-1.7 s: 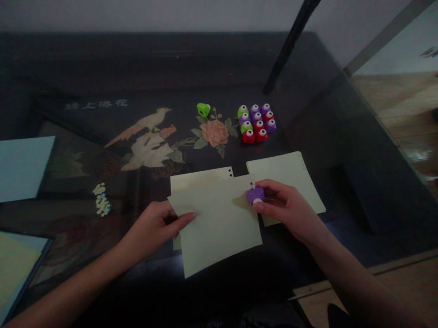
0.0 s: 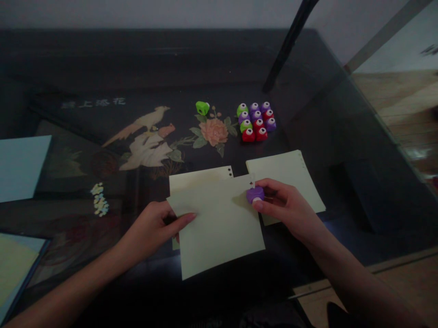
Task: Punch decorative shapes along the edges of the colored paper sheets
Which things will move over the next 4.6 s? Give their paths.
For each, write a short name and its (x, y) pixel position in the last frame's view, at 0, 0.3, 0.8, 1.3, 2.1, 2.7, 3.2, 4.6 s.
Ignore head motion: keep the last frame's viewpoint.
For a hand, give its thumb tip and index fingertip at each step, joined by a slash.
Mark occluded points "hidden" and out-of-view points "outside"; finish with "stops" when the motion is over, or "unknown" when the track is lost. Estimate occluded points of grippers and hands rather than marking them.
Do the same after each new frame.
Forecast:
purple craft punch: (255, 195) (256, 195) (256, 194) (254, 193) (251, 192) (250, 189) (254, 189) (271, 177)
pale green paper sheet: (218, 224) (218, 224) (220, 224) (218, 219) (221, 221) (218, 217) (216, 216) (202, 213)
left hand: (195, 216)/(188, 227) (194, 216)/(187, 227) (196, 216)/(191, 226) (195, 216)/(196, 222) (196, 217)/(191, 230) (193, 211)/(184, 230) (191, 207)/(182, 221) (177, 203)/(183, 200)
right hand: (250, 204)/(249, 192) (249, 204)/(249, 191) (250, 202)/(251, 191) (248, 201)/(249, 191) (246, 199)/(246, 188) (245, 197)/(246, 184) (248, 197)/(247, 185) (264, 183)/(263, 165)

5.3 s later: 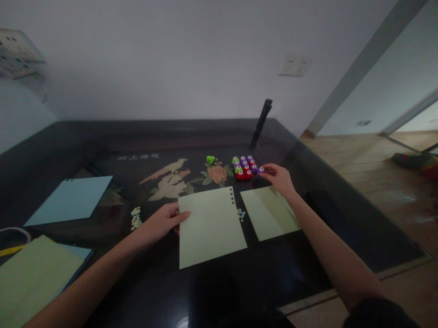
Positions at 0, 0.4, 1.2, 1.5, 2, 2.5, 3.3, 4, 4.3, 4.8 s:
pale green paper sheet: (209, 225) (212, 223) (214, 227) (215, 227) (209, 219) (208, 220) (278, 208) (277, 202) (277, 204) (275, 206)
left hand: (195, 212)/(196, 215) (197, 214)/(198, 216) (197, 217)/(202, 218) (198, 217)/(202, 219) (195, 211)/(199, 211) (192, 208)/(193, 203) (243, 184)/(244, 182) (247, 198)/(249, 185) (247, 197)/(248, 187) (229, 202)/(232, 202)
right hand: (259, 173)/(261, 169) (257, 176)/(258, 172) (257, 175)/(256, 171) (256, 174)/(256, 170) (232, 200)/(232, 198) (231, 210)/(234, 207) (285, 194)/(284, 185) (284, 203)/(283, 194) stops

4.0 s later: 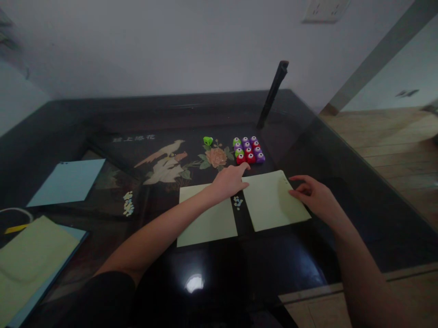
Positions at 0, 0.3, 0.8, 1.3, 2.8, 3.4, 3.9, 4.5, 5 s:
pale green paper sheet: (274, 199) (275, 200) (273, 203) (265, 206) stops
pale green paper sheet: (209, 219) (209, 219) (209, 219) (209, 219) (209, 219) (209, 219) (207, 211) (201, 210) (196, 200)
left hand: (247, 185)/(249, 171) (246, 184)/(248, 173) (226, 190)/(229, 189) (233, 193)/(227, 190) (220, 168)/(225, 165) (182, 196)/(184, 187) (190, 201)/(187, 189) (176, 184)/(174, 180) (183, 188)/(181, 192)
right hand: (289, 192)/(289, 182) (289, 192)/(289, 184) (289, 190)/(289, 184) (290, 190)/(289, 184) (292, 182)/(289, 179) (237, 213)/(230, 210) (224, 195)/(221, 183) (221, 183)/(224, 174) (221, 152)/(222, 159)

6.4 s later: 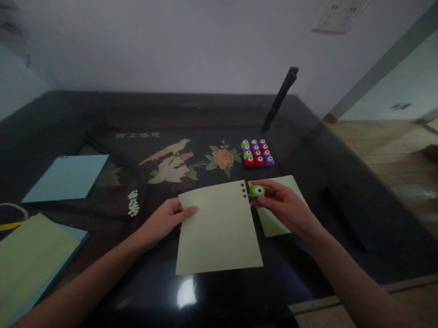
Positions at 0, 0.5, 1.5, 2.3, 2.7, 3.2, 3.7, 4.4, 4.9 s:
green craft punch: (257, 190) (251, 200) (247, 207) stops
left hand: (200, 208)/(199, 213) (197, 215)/(193, 224) (198, 215)/(192, 228) (199, 216)/(196, 226) (199, 216)/(195, 227) (199, 217)/(196, 226) stops
right hand: (257, 200)/(252, 184) (249, 205)/(245, 196) (247, 219)/(243, 201) (245, 217)/(243, 205) stops

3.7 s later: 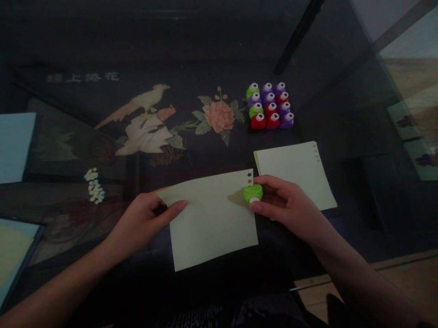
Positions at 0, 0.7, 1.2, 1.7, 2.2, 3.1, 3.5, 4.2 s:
green craft punch: (253, 193) (253, 193) (253, 192) (253, 191) (256, 189) (260, 187) (261, 186) (269, 178)
pale green paper sheet: (211, 217) (212, 217) (212, 216) (213, 215) (218, 211) (210, 207) (208, 205) (205, 204)
left hand: (185, 203)/(186, 210) (185, 205)/(188, 211) (187, 204)/(188, 210) (187, 205)/(188, 210) (186, 203)/(182, 215) (180, 195)/(168, 214) (181, 196)/(170, 211) (176, 192)/(165, 205)
right hand: (247, 206)/(245, 187) (246, 204)/(246, 189) (247, 202)/(246, 189) (248, 200)/(246, 187) (252, 198)/(250, 184) (255, 198)/(251, 183) (255, 195)/(253, 181) (277, 167)/(253, 178)

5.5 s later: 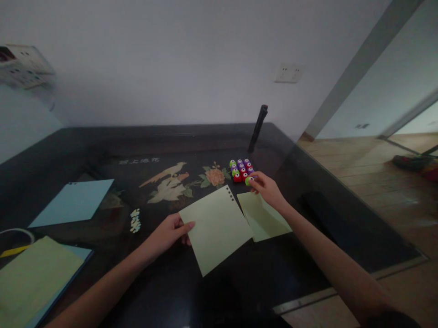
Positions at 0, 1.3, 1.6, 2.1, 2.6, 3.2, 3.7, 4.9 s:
green craft punch: (249, 181) (240, 183) stops
pale green paper sheet: (216, 226) (249, 221) (269, 211) stops
left hand: (200, 223)/(193, 231) (229, 214)/(230, 215) (249, 199)/(251, 199) (243, 199)/(246, 192) (241, 199)/(243, 193) (239, 201)/(244, 195) (236, 198)/(242, 192) (223, 222)/(232, 219)
right hand: (248, 182)/(247, 179) (264, 181)/(258, 185) (276, 196)/(276, 188) (274, 198)/(275, 192) (278, 195)/(278, 190) stops

